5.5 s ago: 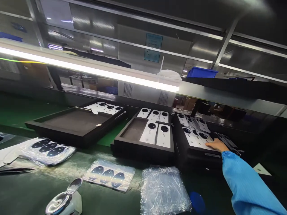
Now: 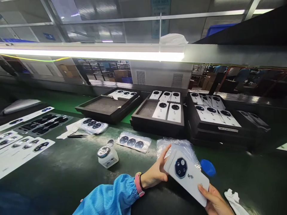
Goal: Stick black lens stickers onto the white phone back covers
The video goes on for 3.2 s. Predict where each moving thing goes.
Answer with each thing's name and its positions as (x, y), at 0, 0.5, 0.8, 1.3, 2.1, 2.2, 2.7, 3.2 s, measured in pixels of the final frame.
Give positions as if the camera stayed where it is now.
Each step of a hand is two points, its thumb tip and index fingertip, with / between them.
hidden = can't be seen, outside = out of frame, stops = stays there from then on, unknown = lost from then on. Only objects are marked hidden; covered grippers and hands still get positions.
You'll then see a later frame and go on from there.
stack of white phone back covers: (187, 176) (184, 174) (182, 169) (184, 173) (185, 174) (184, 173) (154, 134) (191, 173)
left hand: (168, 181)/(173, 144) (187, 172)/(185, 158) (191, 179)/(185, 161) (192, 181)/(187, 162) (190, 177)/(188, 162) (187, 171)/(184, 156) (158, 128)/(155, 120) (191, 171)/(191, 145)
right hand: (198, 182)/(189, 179) (201, 184)/(196, 167) (186, 190)/(188, 162) (189, 191)/(187, 163) (195, 190)/(187, 163) (193, 191)/(189, 163) unknown

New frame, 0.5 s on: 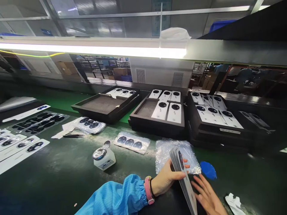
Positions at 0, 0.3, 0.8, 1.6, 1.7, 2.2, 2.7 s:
stack of white phone back covers: (184, 179) (182, 172) (184, 177) (185, 178) (183, 178) (153, 136) (192, 179)
left hand: (187, 177)/(185, 161) (191, 186)/(185, 164) (193, 188)/(187, 165) (191, 184)/(188, 166) (188, 176)/(184, 159) (157, 130)/(153, 121) (192, 178)/(192, 148)
right hand: (202, 189)/(196, 169) (186, 195)/(187, 165) (189, 197)/(187, 166) (196, 196)/(187, 165) (193, 197)/(189, 166) unknown

